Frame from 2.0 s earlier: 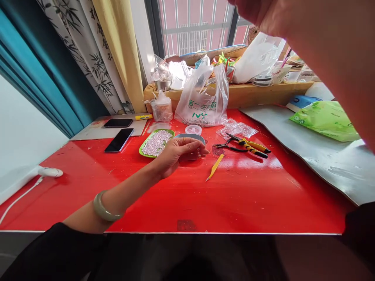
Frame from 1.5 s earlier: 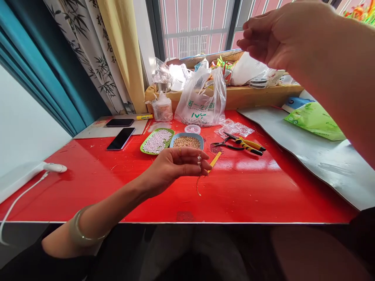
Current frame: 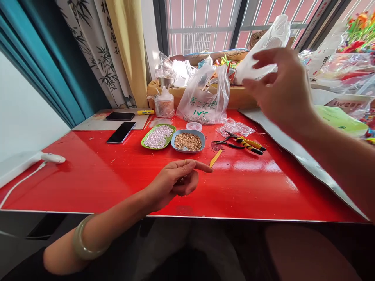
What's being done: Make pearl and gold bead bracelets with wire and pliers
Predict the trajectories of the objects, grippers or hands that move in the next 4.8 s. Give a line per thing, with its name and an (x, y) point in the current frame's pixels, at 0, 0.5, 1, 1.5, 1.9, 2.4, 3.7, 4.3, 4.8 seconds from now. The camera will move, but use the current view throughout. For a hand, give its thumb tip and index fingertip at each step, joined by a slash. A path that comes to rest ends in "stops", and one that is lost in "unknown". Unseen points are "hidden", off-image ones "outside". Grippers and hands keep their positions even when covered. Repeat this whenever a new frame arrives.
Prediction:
pearl and gold bead bracelet strand on thin wire: hidden hidden hidden (190, 217) (198, 229) (199, 234) (203, 236) (198, 233) (200, 238)
left hand: (199, 162)/(212, 172) (201, 199)/(207, 220) (190, 213)/(223, 230) (177, 202)/(194, 204) (195, 236)/(195, 221) (197, 245)/(194, 240) (198, 245)/(197, 250) (190, 237)/(189, 249) (193, 239)/(187, 251)
right hand: (243, 87)/(249, 63) (213, 220)/(189, 211) (207, 236)/(189, 239) (211, 218)/(203, 217) (220, 225)/(211, 227) (217, 235)/(211, 229) (220, 224)/(213, 231) (216, 231)/(215, 237) (219, 235)/(217, 241)

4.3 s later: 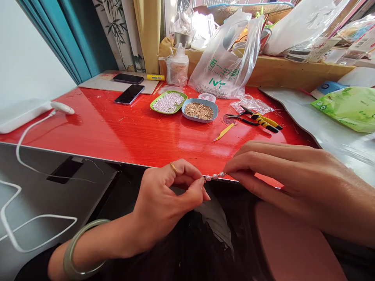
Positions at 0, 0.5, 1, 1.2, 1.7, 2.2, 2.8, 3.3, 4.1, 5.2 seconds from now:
pearl and gold bead bracelet strand on thin wire: (214, 176) (218, 178) (218, 179) (219, 178) (219, 175) (220, 177) (219, 181) (217, 177) (210, 176) (201, 129)
left hand: (204, 181)/(203, 188) (208, 181)/(203, 187) (210, 180)/(207, 186) (210, 177)/(208, 185) (211, 177)/(208, 185) (210, 186)/(212, 186) (200, 185)/(220, 190) (197, 184)/(215, 183) (196, 174)/(206, 169) (211, 116)/(215, 124)
right hand: (238, 171)/(232, 180) (242, 172)/(235, 182) (248, 174)/(242, 187) (247, 176)/(239, 186) (251, 167)/(237, 177) (245, 169)/(234, 177) (246, 173)/(237, 184) (238, 165)/(239, 182) (228, 166)/(231, 180) (237, 71)/(231, 80)

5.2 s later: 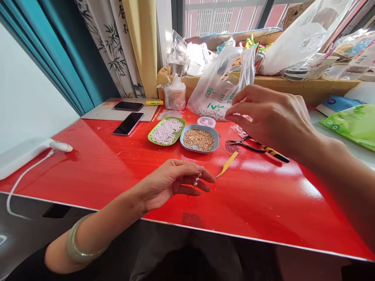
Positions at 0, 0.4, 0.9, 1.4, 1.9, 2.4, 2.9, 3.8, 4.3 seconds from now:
pearl and gold bead bracelet strand on thin wire: (197, 180) (200, 169) (196, 151) (203, 150) (202, 147) (198, 156) (199, 157) (203, 134) (202, 135)
left hand: (206, 169)/(213, 179) (214, 156)/(213, 163) (205, 145)/(204, 149) (209, 125)/(208, 122) (207, 117)/(207, 117) (195, 140)/(198, 146) (195, 143)/(195, 149) (204, 117)/(201, 111) (205, 120)/(201, 114)
right hand: (231, 114)/(226, 119) (226, 93)/(223, 93) (255, 82)/(253, 77) (239, 87)/(239, 87) (211, 124)/(208, 128) (208, 131)/(203, 133) (210, 123)/(205, 123) (213, 112)/(211, 117) (213, 115)/(211, 121)

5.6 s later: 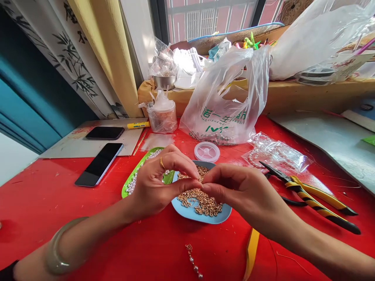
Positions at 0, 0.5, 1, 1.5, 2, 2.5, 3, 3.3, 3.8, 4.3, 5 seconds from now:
pearl and gold bead bracelet strand on thin wire: (195, 268) (193, 272) (192, 275) (192, 276) (195, 277) (199, 279) (199, 277) (200, 277) (201, 277) (201, 278) (198, 280)
small white pearl bead: hidden hidden hidden hidden (188, 163) (196, 175) (198, 176) (199, 177) (200, 181) (201, 183) hidden
left hand: (202, 184)/(199, 182) (202, 183)/(196, 178) (163, 165)/(166, 166) (165, 173)/(169, 175) (189, 163)/(187, 161) (201, 177)/(197, 171) (201, 176)/(199, 172) (200, 178)/(200, 174) (204, 183)/(204, 178) (201, 183)/(202, 182) (194, 189)/(196, 192)
right hand: (199, 185)/(202, 194) (197, 183)/(205, 192) (200, 176)/(207, 183) (199, 177)/(208, 184) (200, 180)/(208, 191) (197, 191)/(208, 195) (198, 185)/(207, 195) (197, 186)/(206, 194) (197, 187)/(209, 195) (197, 186)/(202, 193) (204, 173)/(205, 182)

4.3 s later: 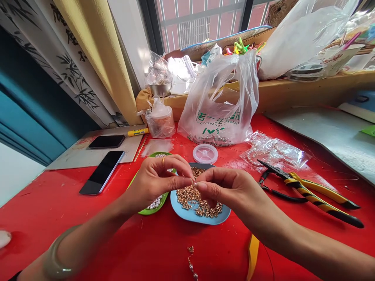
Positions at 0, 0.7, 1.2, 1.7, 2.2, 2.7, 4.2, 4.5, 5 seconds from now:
pearl and gold bead bracelet strand on thin wire: (194, 272) (193, 276) (194, 278) (194, 280) (193, 278) (193, 278) (193, 276) (191, 276) (184, 276)
small gold bead: hidden hidden hidden hidden (192, 179) (194, 184) (195, 188) (193, 186) hidden
left hand: (195, 183)/(194, 182) (192, 191)/(194, 193) (187, 195)/(189, 200) (191, 188)/(194, 190) (195, 181)/(188, 175) (196, 186)/(189, 177) (194, 188)/(191, 181) (195, 186)/(190, 170) (186, 194)/(192, 193)
right hand: (189, 186)/(197, 193) (197, 174)/(199, 182) (196, 178)/(199, 186) (197, 178)/(198, 185) (196, 189)/(199, 197) (198, 194)/(202, 201) (197, 194)/(201, 201) (192, 188)/(195, 195) (202, 171)/(198, 163)

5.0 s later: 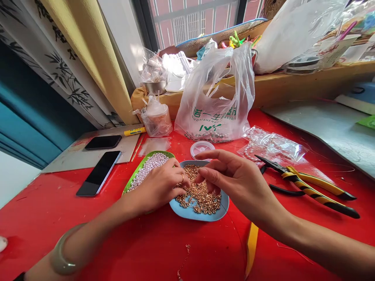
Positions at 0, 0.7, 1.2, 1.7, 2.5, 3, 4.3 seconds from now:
pearl and gold bead bracelet strand on thin wire: (180, 275) outside outside (179, 280) outside (184, 278) (184, 279)
small white pearl bead: hidden hidden hidden (175, 168) (184, 167) (190, 166) (193, 177)
left hand: (184, 192)/(190, 190) (174, 167)/(176, 168) (160, 174)/(164, 174) (175, 167)/(174, 166) (198, 186)/(202, 190) (192, 165)/(188, 161) (192, 177)/(196, 174)
right hand: (197, 167)/(194, 159) (201, 168)/(200, 174) (198, 169)/(197, 175) (196, 176)/(191, 181) (198, 166)/(199, 173) (196, 173)/(192, 180) (197, 182)/(195, 192)

